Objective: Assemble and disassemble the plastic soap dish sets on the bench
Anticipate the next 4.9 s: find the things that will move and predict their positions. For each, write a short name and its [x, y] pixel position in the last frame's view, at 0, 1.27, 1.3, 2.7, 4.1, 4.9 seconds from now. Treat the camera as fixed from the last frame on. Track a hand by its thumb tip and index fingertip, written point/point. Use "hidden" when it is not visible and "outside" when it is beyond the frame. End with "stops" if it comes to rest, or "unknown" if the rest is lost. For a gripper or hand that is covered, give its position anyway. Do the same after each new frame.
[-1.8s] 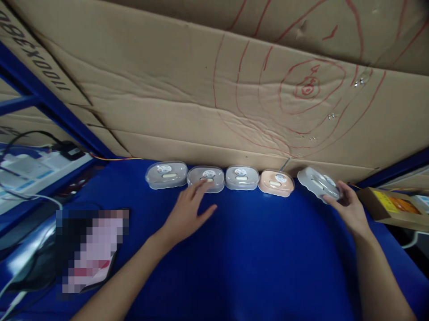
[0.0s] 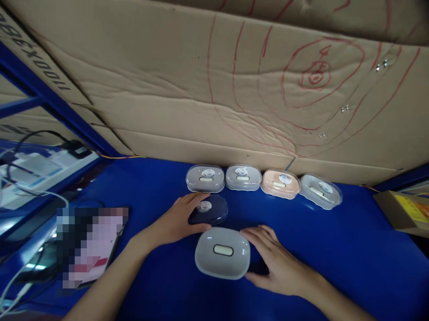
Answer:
clear soap dish lid: [209, 209] [194, 196] stops
gray slotted soap tray: [223, 252] [227, 251] [227, 251] [211, 239] [205, 229] [201, 230]
cream soap dish base: [223, 251] [225, 249] [225, 249] [225, 291] [188, 282] [169, 287]
clear soap dish lid: [205, 177] [205, 177] [205, 177] [205, 177] [205, 177] [198, 171]
gray slotted soap tray: [205, 181] [205, 181] [205, 181] [205, 181] [205, 181] [198, 174]
left hand: [210, 224]/[210, 194] [220, 279]/[236, 235] [220, 279]/[236, 235] [205, 268]/[221, 229] [186, 253]/[215, 225] [189, 264]/[218, 226]
right hand: [248, 278]/[238, 235] [244, 279]/[239, 231] [244, 279]/[240, 230] [254, 311]/[233, 259] [211, 308]/[213, 283] [206, 186]/[204, 167]

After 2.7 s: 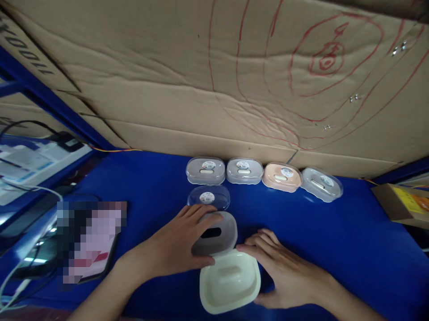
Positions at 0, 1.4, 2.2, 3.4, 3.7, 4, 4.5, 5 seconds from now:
gray slotted soap tray: [214, 233] [208, 222] [204, 223] [187, 221] stops
cream soap dish base: [229, 282] [192, 274] [168, 258] stops
clear soap dish lid: [206, 169] [206, 169] [199, 164] [225, 178] [242, 217] [239, 220] [241, 197] [233, 195]
gray slotted soap tray: [206, 173] [206, 173] [199, 167] [224, 183] [241, 222] [236, 225] [240, 265] [239, 239]
cream soap dish base: hidden hidden hidden hidden [244, 218] [237, 224] [245, 262] [241, 238]
left hand: [209, 260]/[223, 222] [189, 246]/[217, 219] [192, 257]/[220, 219] [195, 249]/[216, 210] [235, 254]/[224, 191] [233, 254]/[226, 193] [236, 309]/[247, 224] [241, 272]/[235, 208]
right hand: [257, 299]/[236, 251] [215, 297]/[217, 274] [207, 179]/[205, 160] [233, 198]/[239, 173] [253, 241]/[263, 209] [262, 238]/[262, 206] [248, 212]/[251, 192] [255, 277]/[248, 216]

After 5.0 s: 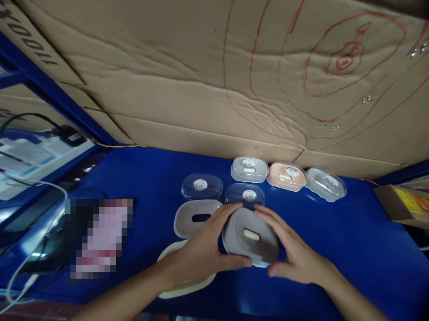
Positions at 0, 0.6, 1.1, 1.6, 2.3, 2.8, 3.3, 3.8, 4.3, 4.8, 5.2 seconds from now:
gray slotted soap tray: [251, 236] [283, 227] [257, 228] stops
cream soap dish base: [251, 235] [246, 257] [256, 295] [254, 292] [255, 289] [255, 286] [258, 281] stops
clear soap dish lid: [249, 168] [249, 168] [249, 168] [249, 168] [247, 169] [257, 163] [284, 209] [286, 205] [281, 199] stops
gray slotted soap tray: [249, 171] [249, 171] [249, 171] [249, 171] [247, 172] [256, 168] [285, 216] [261, 226] [264, 234] [267, 234] [278, 232]
cream soap dish base: hidden hidden hidden hidden hidden hidden hidden [252, 225] [257, 237] [259, 237] [242, 250]
left hand: [252, 269]/[243, 206] [247, 303]/[248, 216] outside/[252, 281] outside/[244, 275] outside/[253, 279] [243, 319]/[253, 276] [261, 292]/[246, 204] [248, 253]/[239, 196] [252, 270]/[246, 206] [259, 273]/[246, 204] [257, 278]/[244, 203]
right hand: [265, 273]/[256, 214] [290, 262]/[281, 218] [263, 256]/[254, 227] [263, 223]/[256, 200] [257, 184]/[248, 158] [261, 182]/[264, 158] [290, 240]/[296, 201] [291, 231]/[292, 200] [291, 214]/[287, 198] [269, 293]/[263, 217] [277, 281]/[267, 220]

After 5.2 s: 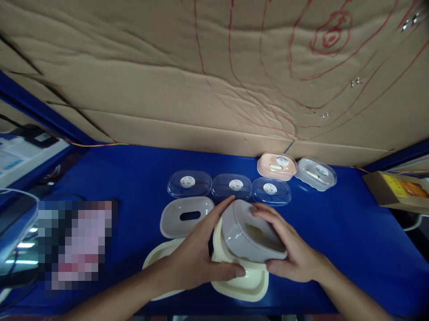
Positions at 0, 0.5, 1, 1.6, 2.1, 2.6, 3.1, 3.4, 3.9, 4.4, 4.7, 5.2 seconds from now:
cream soap dish base: [164, 257] [164, 257] [164, 257] [164, 257] [173, 264] [183, 246] [180, 249] stops
cream soap dish base: [241, 286] [241, 286] [241, 286] [252, 279] [242, 281] stops
gray slotted soap tray: [253, 232] [299, 227] [284, 211] stops
cream soap dish base: [229, 247] [264, 298] [294, 301] [289, 273] [281, 269] [275, 266] [277, 268] [277, 268] [282, 275] [282, 265] [296, 271] [296, 271]
clear soap dish lid: [278, 164] [278, 164] [278, 164] [278, 164] [278, 164] [278, 164] [278, 164] [276, 164] [281, 163] [309, 179] [292, 180] [278, 228]
peach slotted soap tray: [277, 168] [277, 168] [277, 168] [277, 168] [277, 168] [277, 168] [277, 168] [276, 167] [280, 167] [305, 183] [288, 185] [275, 233]
left hand: [245, 275]/[232, 198] outside/[268, 257] outside/[286, 263] [269, 305]/[267, 262] [205, 281]/[214, 257] [209, 274]/[223, 252] [228, 290]/[244, 281] [269, 304]/[277, 302] [283, 300]/[283, 299] [267, 291]/[278, 276] [265, 287]/[274, 263] [263, 267]/[237, 190]
right hand: [265, 275]/[256, 214] [303, 243]/[297, 215] [303, 259]/[298, 227] [300, 295]/[288, 267] [284, 293]/[282, 254] [274, 288]/[270, 248] [296, 183]/[289, 166] [281, 177]/[279, 155] [281, 179]/[283, 157] [299, 198]/[316, 174] [284, 199]/[300, 179] [278, 261]/[285, 215]

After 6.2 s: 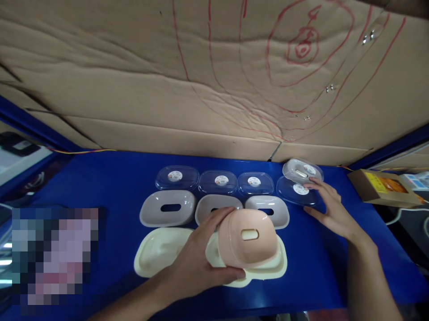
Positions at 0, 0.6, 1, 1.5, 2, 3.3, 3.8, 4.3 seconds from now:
peach slotted soap tray: [249, 237] [252, 241] [257, 242] [319, 230] [300, 220] stops
cream soap dish base: [249, 235] [252, 239] [228, 254] [239, 244] [249, 251] [303, 264] stops
left hand: [241, 276]/[232, 210] [246, 284]/[234, 212] [245, 293]/[233, 210] [230, 283]/[225, 209] [233, 297]/[230, 213] [240, 269]/[246, 252] [240, 262]/[245, 253] [236, 255]/[242, 249]
right hand: [303, 204]/[303, 188] [271, 282]/[262, 212] [268, 287]/[252, 226] [321, 243]/[321, 221] [265, 288]/[274, 221] [304, 290]/[297, 257] [308, 178]/[313, 167] [302, 177]/[312, 163]

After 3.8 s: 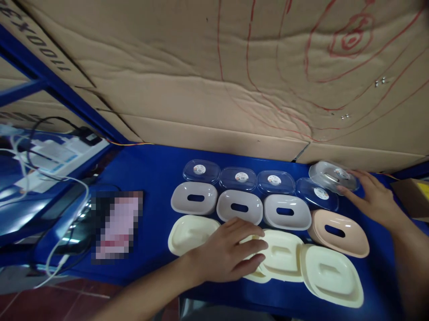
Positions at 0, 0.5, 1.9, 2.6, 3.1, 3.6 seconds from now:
clear soap dish lid: [334, 175] [335, 175] [251, 199] [367, 185] [362, 200] [357, 197]
gray slotted soap tray: [332, 177] [334, 178] [249, 208] [260, 222] stops
cream soap dish base: hidden hidden [248, 205] [259, 219] stops
left hand: [263, 257]/[269, 249] [259, 250]/[266, 246] [250, 231]/[231, 183] [255, 258]/[242, 192] [259, 246]/[244, 192] [260, 246]/[244, 193]
right hand: [340, 184]/[346, 171] [331, 182]/[345, 167] [327, 224]/[325, 210] [355, 201]/[375, 175] [358, 208]/[363, 189] [360, 205]/[358, 185]

